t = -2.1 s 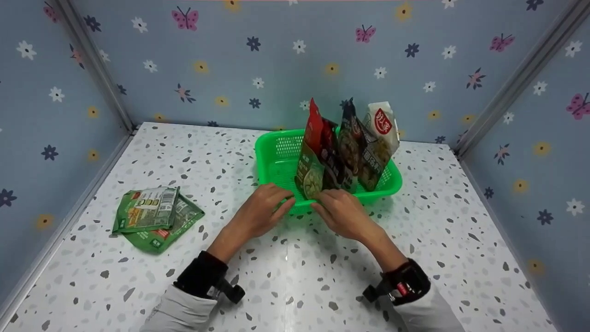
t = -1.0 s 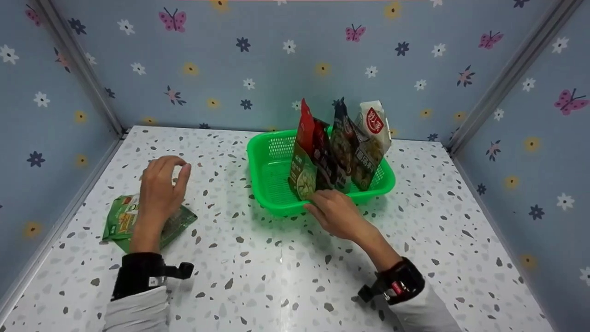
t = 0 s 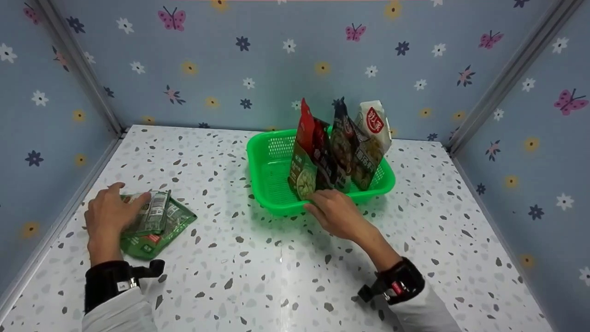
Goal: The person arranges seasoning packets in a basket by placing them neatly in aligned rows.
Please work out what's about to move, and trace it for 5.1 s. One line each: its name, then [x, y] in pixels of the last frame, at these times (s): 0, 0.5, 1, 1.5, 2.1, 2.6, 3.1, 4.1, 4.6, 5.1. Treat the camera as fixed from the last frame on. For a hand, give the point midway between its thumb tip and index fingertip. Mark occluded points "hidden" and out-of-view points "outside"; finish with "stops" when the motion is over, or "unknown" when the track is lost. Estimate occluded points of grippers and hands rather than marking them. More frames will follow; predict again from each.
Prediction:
yellow and green corn soup packet: [147, 213] [148, 213] [150, 218] [154, 220] [158, 209] [170, 188] [203, 183] [278, 222] [281, 217] [284, 185]
left hand: [129, 184] [136, 187] [132, 191] [141, 197] [148, 182] [165, 162] [200, 164] [273, 207] [276, 199] [253, 157]
right hand: [297, 200] [297, 201] [297, 201] [297, 201] [297, 200] [297, 200] [292, 196] [285, 216] [289, 213] [302, 192]

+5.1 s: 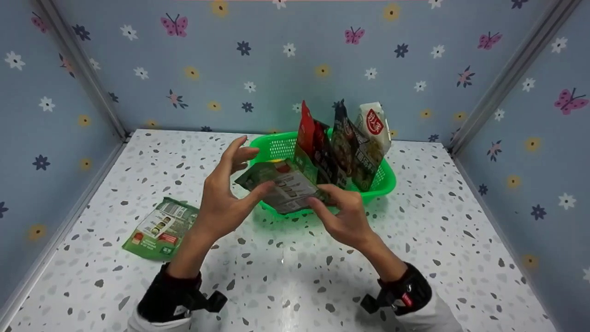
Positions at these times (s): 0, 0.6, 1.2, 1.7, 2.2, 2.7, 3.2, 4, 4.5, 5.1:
yellow and green corn soup packet: [283, 185] [298, 169] [302, 167] [303, 164] [297, 155] [304, 163] [307, 168] [318, 178] [327, 173] [339, 168]
left hand: [254, 159] [279, 173] [291, 187] [287, 183] [276, 176] [270, 177] [279, 190] [290, 199] [293, 198] [276, 193]
right hand: [302, 193] [319, 181] [320, 178] [316, 179] [326, 170] [320, 178] [322, 181] [326, 187] [334, 187] [346, 186]

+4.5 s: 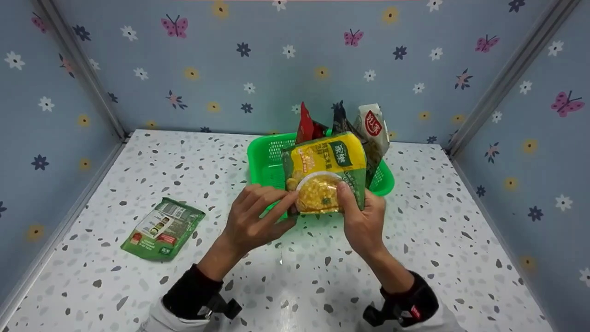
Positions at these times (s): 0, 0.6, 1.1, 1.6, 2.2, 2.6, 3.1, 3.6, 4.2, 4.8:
yellow and green corn soup packet: [325, 173] [338, 169] [346, 165] [348, 161] [345, 142] [308, 154] [294, 168] [289, 174] [291, 176] [294, 175]
left hand: [292, 199] [275, 193] [265, 190] [271, 205] stops
right hand: [333, 188] [345, 187] [350, 184] [352, 180] [348, 160] [309, 159] [296, 173] [290, 181] stops

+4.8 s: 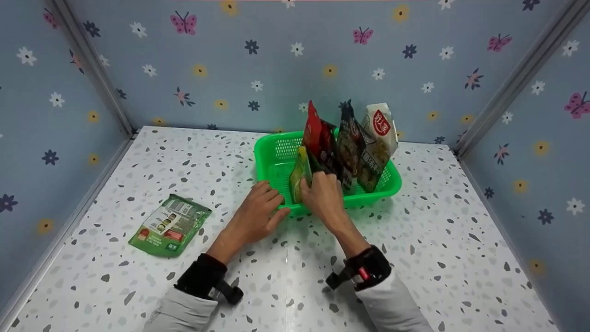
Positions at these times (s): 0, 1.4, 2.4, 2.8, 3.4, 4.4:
left hand: [280, 204] [280, 204] [280, 204] [270, 194] [204, 179] [170, 197]
right hand: [300, 181] [310, 188] [305, 202] stops

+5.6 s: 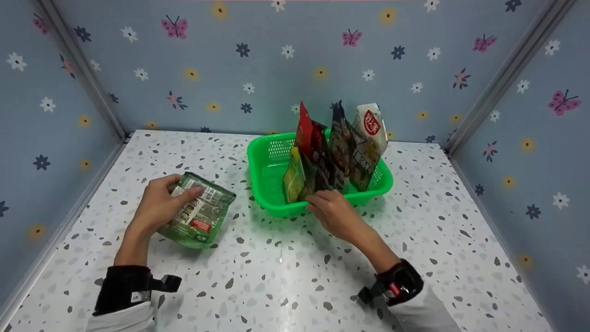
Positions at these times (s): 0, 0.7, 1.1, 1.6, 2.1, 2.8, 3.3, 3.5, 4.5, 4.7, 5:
orange and green soup packet: [196, 211] [259, 214] [282, 224] [283, 231] [292, 196] [309, 172] [306, 177] [305, 177] [305, 208] [306, 209] [307, 202]
left hand: [193, 181] [255, 183] [287, 194] [292, 202] [273, 164] [292, 180] [291, 181] [289, 181] [288, 210] [289, 209] [290, 202]
right hand: [299, 201] [296, 195] [290, 210] [291, 220] [302, 190] [316, 176] [310, 180] [310, 182] [310, 198] [312, 199] [317, 194]

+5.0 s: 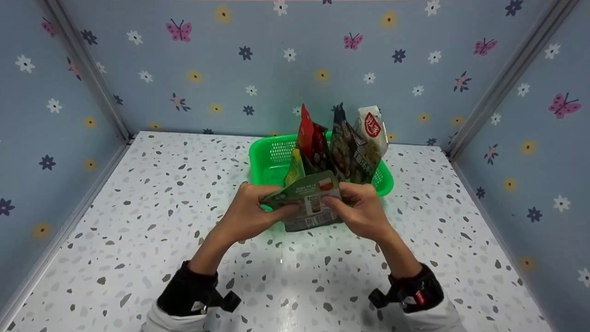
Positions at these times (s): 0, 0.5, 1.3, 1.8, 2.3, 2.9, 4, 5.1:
orange and green soup packet: [307, 201] [318, 188] [318, 186] [308, 180] [317, 182] [317, 176] [328, 176] [344, 166]
left hand: [291, 202] [308, 199] [308, 197] [296, 186] [286, 178] [282, 179] [297, 187] [276, 206]
right hand: [318, 195] [327, 179] [326, 177] [327, 172] [326, 173] [319, 186] [334, 187] [347, 180]

